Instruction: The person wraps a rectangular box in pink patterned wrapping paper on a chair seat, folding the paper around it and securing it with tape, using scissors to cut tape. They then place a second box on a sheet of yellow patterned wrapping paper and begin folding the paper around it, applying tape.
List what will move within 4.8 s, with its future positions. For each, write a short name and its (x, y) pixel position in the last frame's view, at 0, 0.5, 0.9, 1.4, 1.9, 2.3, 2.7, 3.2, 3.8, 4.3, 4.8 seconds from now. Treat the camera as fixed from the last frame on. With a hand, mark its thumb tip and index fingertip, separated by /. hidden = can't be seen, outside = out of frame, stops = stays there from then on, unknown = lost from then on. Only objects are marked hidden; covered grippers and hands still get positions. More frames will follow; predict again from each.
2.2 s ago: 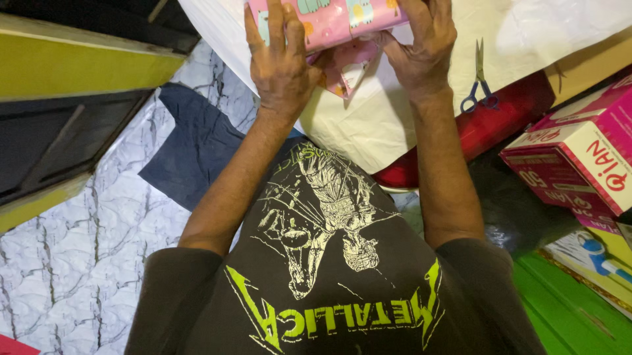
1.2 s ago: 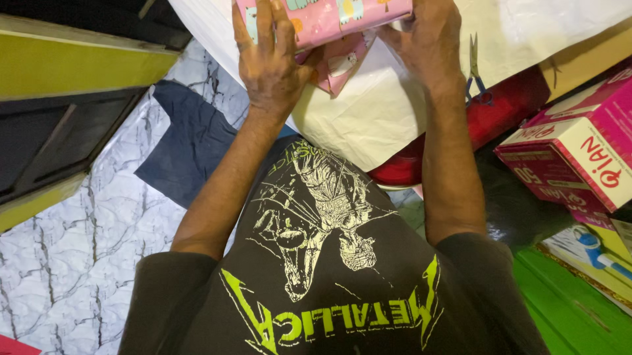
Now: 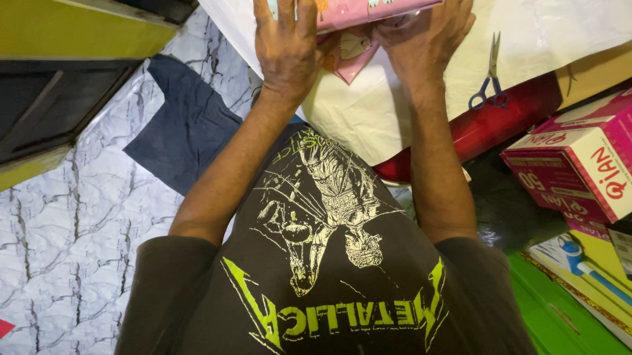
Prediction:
box wrapped in pink patterned paper: (351, 12) (356, 10) (356, 9) (361, 10) (356, 7) stops
left hand: (334, 36)/outside (332, 37)/outside (334, 39)/outside (313, 40)/outside (312, 39)/outside (315, 40)/outside (318, 41)/outside (340, 45)/outside (312, 29)/outside (336, 29)/outside (334, 22)/outside
right hand: (382, 27)/outside (382, 54)/(405, 40) (328, 89)/(365, 33) (315, 102)/(339, 33) (346, 58)/(357, 32) (360, 31)/(364, 15) (359, 31)/(367, 16) (358, 19)/(371, 2) (364, 48)/(378, 28) (337, 92)/(348, 67) (338, 89)/(344, 68)

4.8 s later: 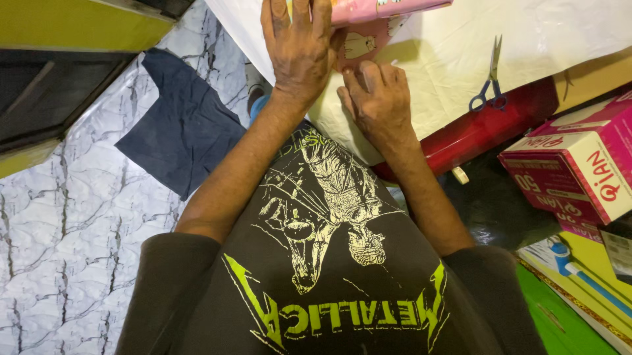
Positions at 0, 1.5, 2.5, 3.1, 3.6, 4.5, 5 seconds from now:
box wrapped in pink patterned paper: (361, 9) (364, 5) (364, 9) (365, 10) (347, 12) (335, 18) (335, 20)
left hand: (338, 25)/outside (326, 29)/outside (331, 42)/outside (336, 48)/outside (326, 44)/outside (302, 41)/(280, 2) (319, 48)/(320, 25)
right hand: (340, 91)/(348, 70) (363, 67)/(358, 55) (370, 43)/(368, 34) (370, 33)/(379, 36) (363, 15)/outside (362, 39)/(377, 14) (354, 41)/(364, 20)

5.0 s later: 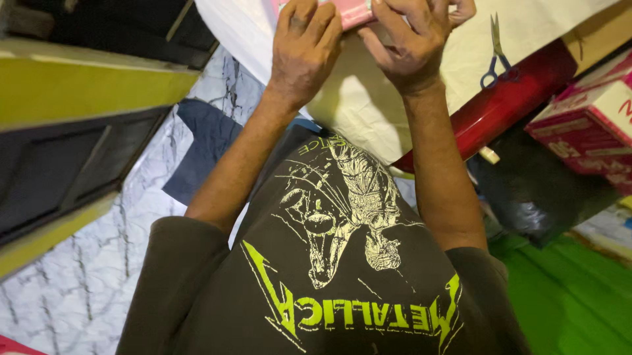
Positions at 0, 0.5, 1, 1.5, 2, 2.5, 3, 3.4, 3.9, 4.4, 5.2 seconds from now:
box wrapped in pink patterned paper: (351, 10) (315, 6) outside outside outside (316, 1) outside outside outside outside outside
small roll of clear tape: (490, 155) (490, 155) (514, 129) (496, 136) (491, 131) (454, 94) (384, 23) (385, 19) (385, 27) (385, 35) hidden
left hand: (337, 40)/(336, 15) (332, 37)/(340, 23) (326, 36)/(334, 9) (330, 33)/(338, 9) (340, 33)/(341, 13) (350, 30)/(349, 15) (354, 25)/(354, 15) (351, 27)/(370, 8) (352, 29)/(371, 7) (354, 30)/(371, 10) (361, 27)/(373, 10)

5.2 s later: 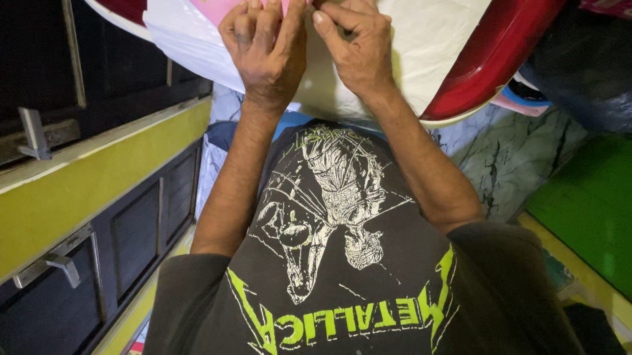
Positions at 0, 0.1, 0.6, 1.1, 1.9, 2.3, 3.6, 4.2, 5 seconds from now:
box wrapped in pink patterned paper: (237, 6) (238, 5) (236, 5) (243, 7) (245, 5) (252, 7) outside (283, 26) outside
blue-handled scissors: outside outside outside outside outside outside outside (364, 8) (370, 25)
left hand: (299, 17)/outside (296, 19)/outside (292, 20)/outside (292, 24)/outside (297, 22)/outside (295, 22)/(290, 5) (305, 21)/outside (312, 47)/(313, 46) (303, 8)/outside
right hand: (317, 16)/(321, 6) (317, 15)/(319, 7) (316, 17)/(315, 7) (314, 11)/(318, 13) (317, 17)/(315, 14) (374, 10)/outside outside (405, 22)/outside (404, 43)/(407, 7)

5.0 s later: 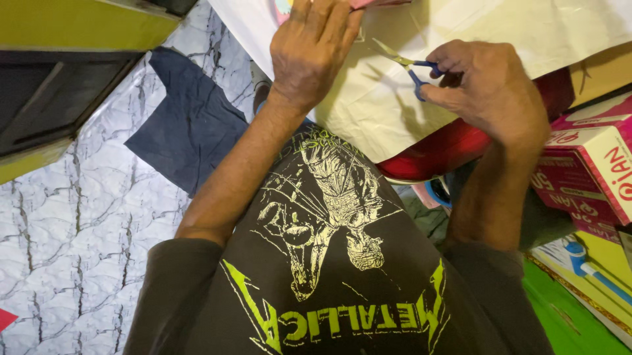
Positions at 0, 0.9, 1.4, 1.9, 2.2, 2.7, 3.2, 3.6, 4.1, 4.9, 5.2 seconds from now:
box wrapped in pink patterned paper: (360, 3) (367, 2) (370, 4) (336, 16) stops
blue-handled scissors: (407, 63) (410, 61) (415, 57) (410, 42) (400, 41) (406, 41) (386, 48) (380, 53) (375, 55) (431, 55) (425, 61)
small roll of clear tape: (357, 33) (357, 33) (357, 33) (357, 33) (351, 34) (351, 35) (348, 37) (343, 39) (342, 41) (340, 52) (344, 54)
left hand: (356, 14)/outside (342, 24)/outside (343, 31)/outside (348, 56)/(342, 35) (352, 40)/(360, 32) (353, 44)/(355, 32) (351, 44)/(358, 33) (348, 43)/(353, 37) (343, 41)/(350, 34) (346, 51)/(354, 40) (349, 55)/(354, 39)
right hand: (422, 91)/(434, 61) (422, 89)/(435, 63) (426, 85)/(437, 58) (434, 67)/(438, 40) (428, 60)/(430, 42) (440, 62)/(431, 42) (429, 61)/(423, 35) (424, 61)/(421, 33) (417, 58)/(417, 39) (457, 65)/(464, 45) (449, 47)/(463, 31)

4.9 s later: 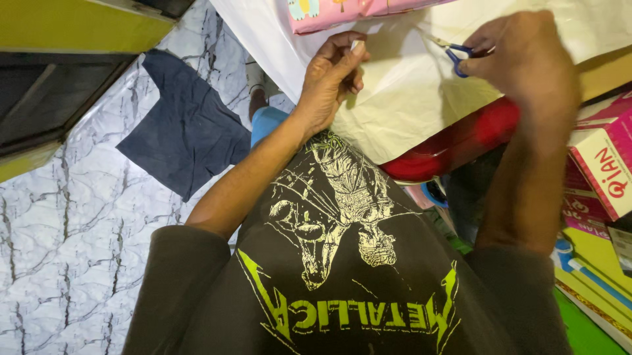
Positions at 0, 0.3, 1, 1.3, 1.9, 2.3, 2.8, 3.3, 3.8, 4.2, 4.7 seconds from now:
box wrapped in pink patterned paper: (355, 11) (355, 11) (371, 5) outside stops
blue-handled scissors: (444, 45) (445, 44) (484, 37) (484, 37) (484, 37) (484, 37) (484, 37) (484, 37) (484, 37) (484, 37) hidden
small roll of clear tape: (355, 46) (358, 49) (359, 51) (364, 59) (380, 67) (382, 71) (380, 71) (383, 74) (393, 65) (446, 88) (481, 114)
left hand: (357, 50)/(363, 42) (359, 54)/(363, 41) (359, 55)/(362, 45) (370, 65)/(370, 46) (382, 80)/(372, 27) (386, 88)/(374, 23) (387, 88)/(384, 37) (389, 85)/(381, 64) (388, 73)/(381, 54) (409, 104)/(404, 62) (416, 126)/(449, 97)
right hand: (458, 66)/(464, 48) (452, 47)/(465, 33) (387, 26)/outside (387, 26)/outside (391, 65)/(391, 48) (391, 73)/(391, 62) (397, 68)/(398, 66) (398, 69)/(401, 65) (379, 91)/(411, 65) (438, 97)/(450, 91) (477, 126)/(484, 117)

